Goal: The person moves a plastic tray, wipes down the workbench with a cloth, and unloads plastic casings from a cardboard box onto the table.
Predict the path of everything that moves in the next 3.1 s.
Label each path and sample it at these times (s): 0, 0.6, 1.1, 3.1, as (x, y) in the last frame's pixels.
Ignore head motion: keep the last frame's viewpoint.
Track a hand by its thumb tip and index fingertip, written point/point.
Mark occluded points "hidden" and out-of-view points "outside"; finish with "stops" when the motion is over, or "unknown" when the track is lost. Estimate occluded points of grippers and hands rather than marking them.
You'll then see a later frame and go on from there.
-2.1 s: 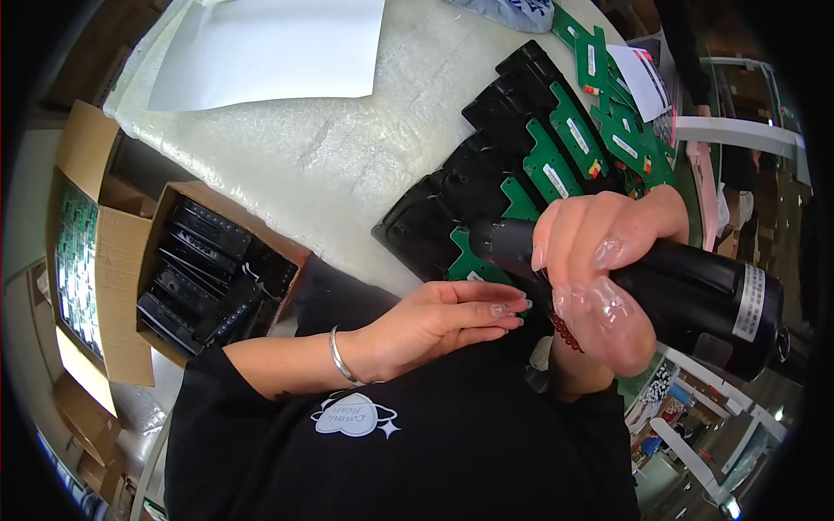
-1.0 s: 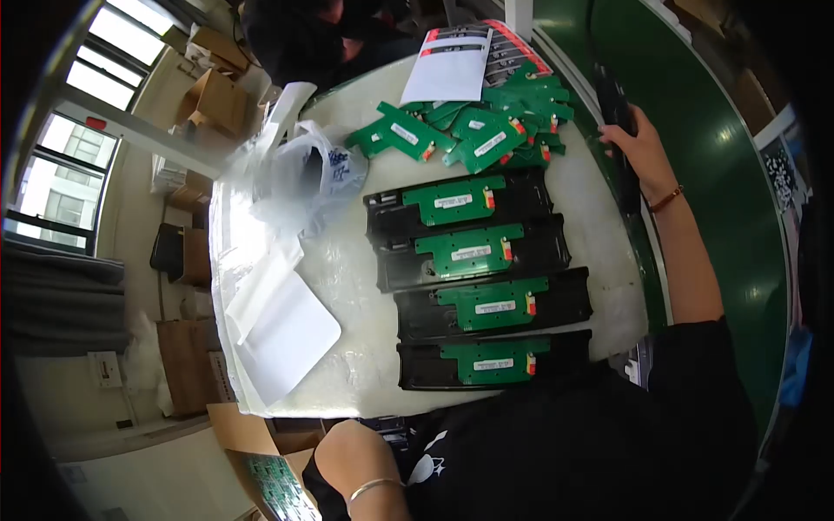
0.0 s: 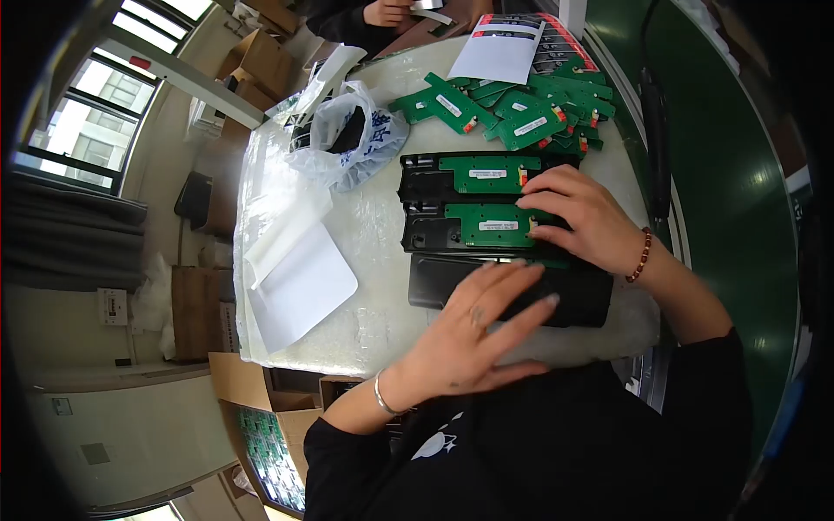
black plastic casing with green circuit board: (509, 290) (506, 310) (499, 277) hidden
black plastic casing with green circuit board: (499, 227) (490, 223) (492, 183) hidden
left hand: (524, 374)/(541, 336) (518, 337)/(532, 279) (512, 323)/(520, 260) (442, 503)/(416, 505)
right hand: (539, 246)/(531, 210) (519, 254)/(497, 204) (492, 207)/(469, 139) (395, 419)/(369, 423)

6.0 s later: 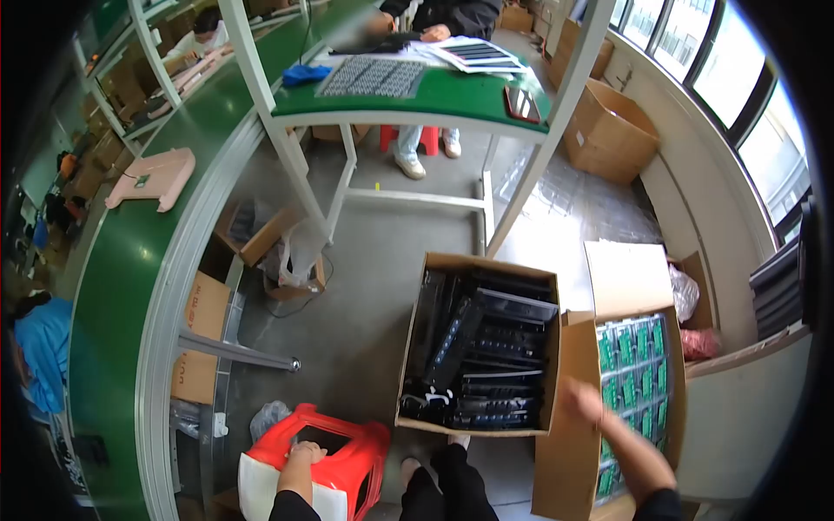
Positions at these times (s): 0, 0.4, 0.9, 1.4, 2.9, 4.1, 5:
red stool with white seat pad: (317, 469) (327, 389) (330, 355) (341, 339) (352, 248) (438, 197) (440, 191)
left hand: (327, 449)/(316, 449) (337, 340)/(326, 340) (268, 350)/(250, 361) (255, 325)/(280, 332) (327, 177)/(328, 191) (415, 136)/(425, 145) (406, 141)/(409, 153)
right hand: (563, 400)/(559, 384) outside (359, 29)/(340, 30) (327, 332)/(353, 352) (397, 191)/(409, 201) (468, 137)/(479, 138) (470, 137)/(485, 137)

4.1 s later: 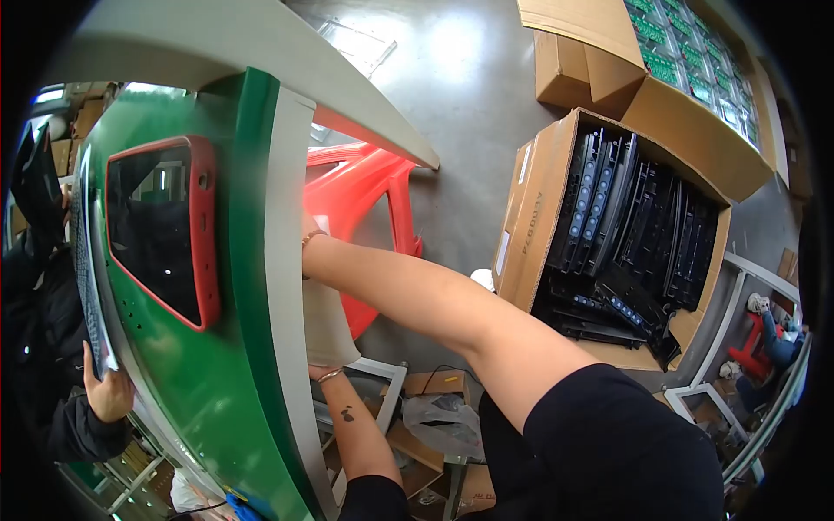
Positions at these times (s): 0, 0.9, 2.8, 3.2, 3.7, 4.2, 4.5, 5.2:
red stool with white seat pad: (349, 247) (339, 246) (281, 185) stops
clear plastic tray: (349, 39) (349, 39) (349, 39) (349, 39) (306, 61) outside outside outside
left hand: (281, 349)/(288, 321) (288, 352)/(298, 330) outside (368, 3)/(353, 31) outside/(351, 21) (271, 15)/(295, 22) outside outside
right hand: (255, 247)/(249, 216) (262, 259)/(252, 216) outside (367, 6)/(379, 6) (350, 28)/(354, 21) outside outside outside

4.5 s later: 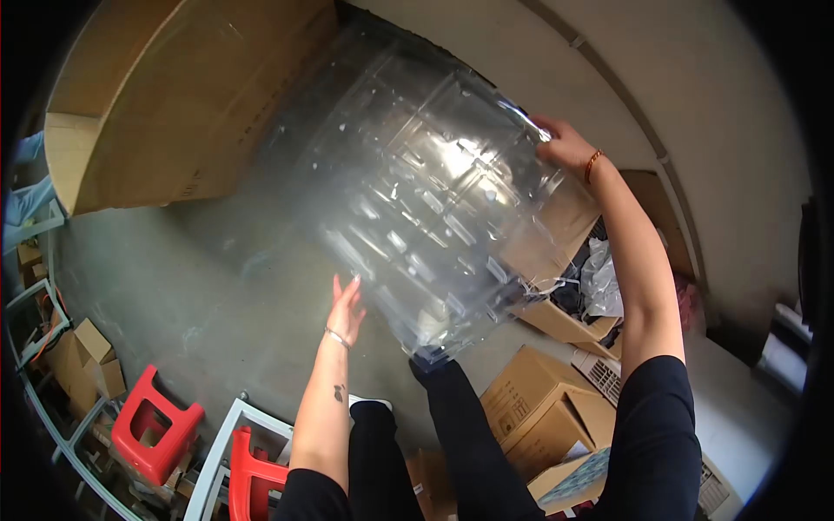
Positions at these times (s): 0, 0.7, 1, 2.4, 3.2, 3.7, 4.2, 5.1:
red stool with white seat pad: (258, 482) (258, 482) (258, 482) (258, 482) (258, 482) (258, 482) (258, 482) (305, 497)
clear plastic tray: (437, 208) (421, 224) (400, 223) outside (214, 341) (173, 397) (138, 424) hidden
stack of clear plastic trays: (437, 137) (437, 137) (419, 214) outside (243, 302) (219, 311) (134, 369) hidden
left hand: (356, 282)/(336, 279) (357, 284)/(357, 290) (353, 284)/(355, 285) unknown
right hand: (536, 151)/(524, 122) (525, 213)/(536, 192) (487, 177)/(490, 178) unknown

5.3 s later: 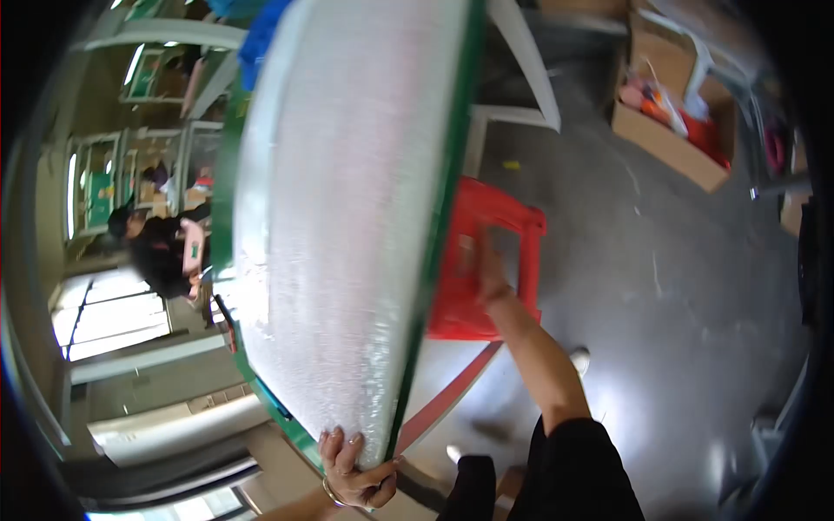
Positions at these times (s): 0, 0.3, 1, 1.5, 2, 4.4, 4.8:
red stool with white seat pad: (476, 263) (579, 276) (612, 334) (631, 305) stops
white backing paper strip: (258, 169) (258, 169) (258, 169) (241, 115) (152, 113) hidden (80, 220)
left hand: (389, 477)/(397, 462) (379, 486)/(388, 471) (360, 500)/(357, 484) (270, 415)/(246, 406) (265, 415)/(266, 404) unknown
right hand: (481, 230)/(460, 241) (664, 289)/(646, 272) (680, 218)/(691, 173) (234, 175)/(233, 145) unknown

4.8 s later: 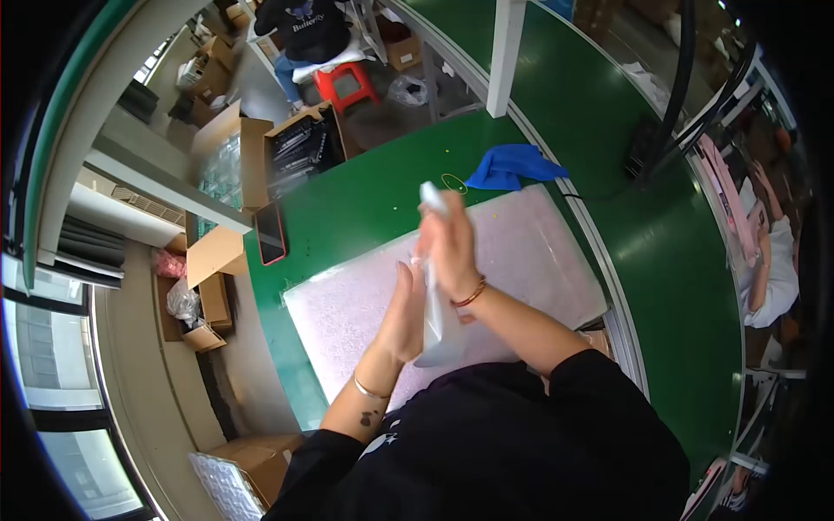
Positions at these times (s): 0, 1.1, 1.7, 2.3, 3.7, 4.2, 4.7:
white backing paper strip: (437, 287) (269, 391) (242, 283) (261, 258) (284, 329) (277, 320) (292, 334)
blue cloth: (513, 167) (439, 203) (487, 140) (414, 119) (512, 306) (426, 252) (429, 311)
smartphone in red case: (270, 233) (270, 233) (270, 233) (265, 228) (316, 269) (305, 256) (327, 277)
left hand: (389, 260)/(429, 246) (252, 366)/(248, 359) (257, 252)/(241, 255) (271, 230)/(255, 237) (308, 266)/(322, 266) (299, 255)/(309, 261) (319, 273)/(328, 273)
right hand: (427, 215)/(425, 212) (448, 196)/(442, 183) (497, 154)/(493, 137) (419, 130)/(415, 123) (520, 324)/(520, 301) (413, 272)/(406, 261) (427, 331)/(421, 319)

